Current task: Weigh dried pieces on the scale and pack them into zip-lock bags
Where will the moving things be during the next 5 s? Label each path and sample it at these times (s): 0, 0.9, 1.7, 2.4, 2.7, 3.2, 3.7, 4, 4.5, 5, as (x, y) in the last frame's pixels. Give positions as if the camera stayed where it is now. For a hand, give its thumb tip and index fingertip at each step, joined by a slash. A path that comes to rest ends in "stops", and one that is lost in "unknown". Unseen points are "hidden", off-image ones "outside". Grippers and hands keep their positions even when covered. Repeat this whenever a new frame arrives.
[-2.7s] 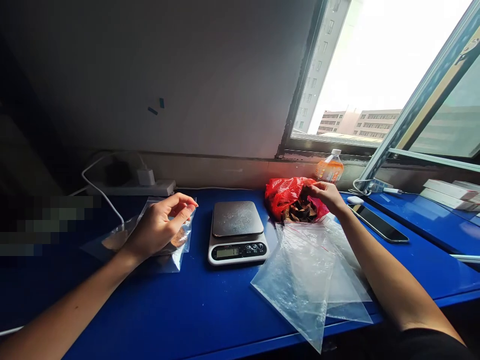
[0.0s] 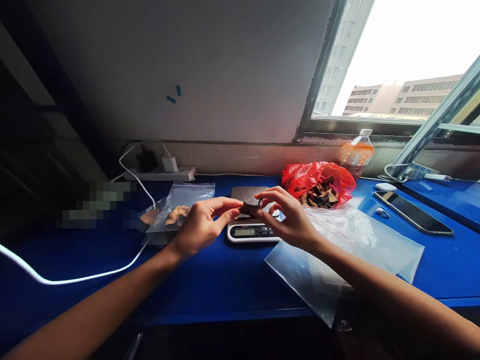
dark rounded dried piece: (251, 210) (257, 200) stops
dark angular dried piece: hidden hidden (339, 163) (274, 199) (275, 196) (279, 190) (343, 165) (328, 172) hidden hidden
left hand: (243, 211)/(245, 207) (240, 220)/(231, 225) (241, 223)/(242, 219) (238, 219)/(239, 222) (234, 210)/(226, 209) (229, 209)/(227, 207) (225, 207)/(224, 211) (232, 213)/(228, 207) (235, 215)/(227, 216) (234, 216)/(234, 207)
right hand: (257, 213)/(255, 201) (277, 188)/(272, 182) (343, 163)/(334, 169) (282, 201)/(284, 199) (284, 198)/(287, 196) (284, 193)/(287, 191) (343, 169)/(343, 168) (332, 179)/(328, 175) (326, 188)/(323, 181) (329, 186)/(326, 181)

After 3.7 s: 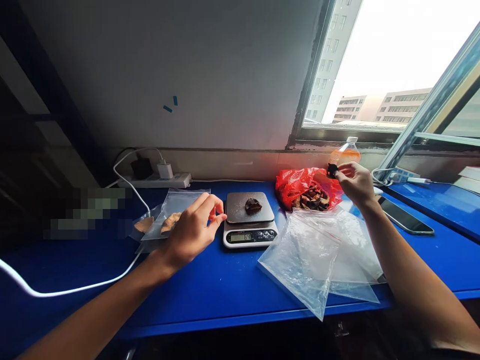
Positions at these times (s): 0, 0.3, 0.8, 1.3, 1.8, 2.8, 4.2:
dark angular dried piece: (332, 171) (320, 177) hidden hidden hidden hidden hidden
left hand: (221, 213)/(220, 217) (228, 219)/(224, 213) (231, 221)/(223, 221) (230, 221)/(230, 213) (235, 224)/(234, 216) (233, 223)/(232, 219) (232, 219)/(233, 217)
right hand: (333, 174)/(333, 173) (323, 184)/(320, 180) (318, 193)/(315, 186) (321, 191)/(318, 186) (313, 192)/(316, 195) (323, 188)/(315, 187) (309, 186)/(305, 186)

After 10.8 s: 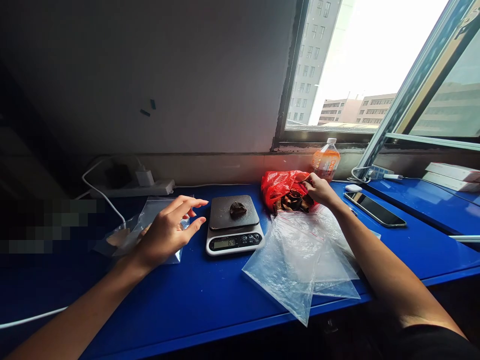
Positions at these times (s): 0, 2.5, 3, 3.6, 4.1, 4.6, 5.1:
small curled dried piece: hidden hidden hidden (311, 178) (224, 211) stops
left hand: (205, 218)/(207, 206) (209, 215)/(212, 211) (211, 212)/(210, 210) (209, 211)/(209, 207) (201, 222)/(204, 217) stops
right hand: (305, 184)/(304, 184) (302, 186)/(313, 189) (305, 195)/(309, 196) (302, 185)/(309, 183) (225, 215)/(225, 218) (288, 186)/(288, 189) (317, 184)/(316, 181)

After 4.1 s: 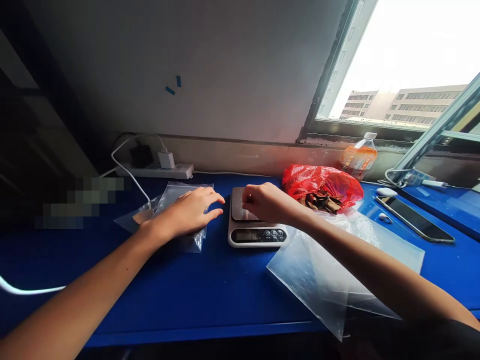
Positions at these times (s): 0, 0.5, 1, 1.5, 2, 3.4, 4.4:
tan and black dried piece: hidden hidden (347, 175) (252, 197) (249, 212) (258, 220) (256, 209)
left hand: (221, 208)/(224, 203) (224, 206)/(225, 200) (224, 206)/(224, 201) (249, 207)/(247, 192) (244, 216)/(248, 211) (245, 224)/(252, 220) (247, 214)/(250, 208)
right hand: (247, 204)/(246, 207) (318, 180)/(316, 183) (346, 181)/(344, 178) (266, 199)/(265, 200) (262, 216)/(259, 213) (257, 238)/(252, 221) (261, 220)/(251, 192)

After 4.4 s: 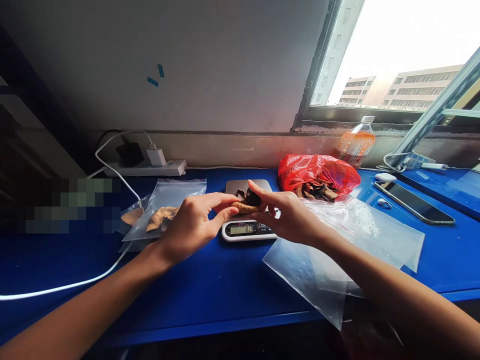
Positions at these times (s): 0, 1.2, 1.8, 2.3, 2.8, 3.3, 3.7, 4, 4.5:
tan and black dried piece: (248, 203) (248, 202) (248, 202) (248, 203) (247, 203) (288, 184) hidden hidden hidden
left hand: (238, 208)/(242, 202) (236, 209)/(242, 202) (235, 206)/(240, 200) (235, 208)/(241, 202) (234, 207)/(240, 201) (234, 206)/(240, 197) (234, 207)/(239, 209) (223, 201)/(225, 207) (245, 197)/(239, 192)
right hand: (254, 214)/(243, 186) (254, 211)/(244, 181) (254, 210)/(244, 182) (256, 210)/(244, 182) (253, 213)/(244, 193) (297, 175)/(290, 174) (336, 170)/(336, 171) (313, 192)/(323, 195) (302, 180)/(307, 178)

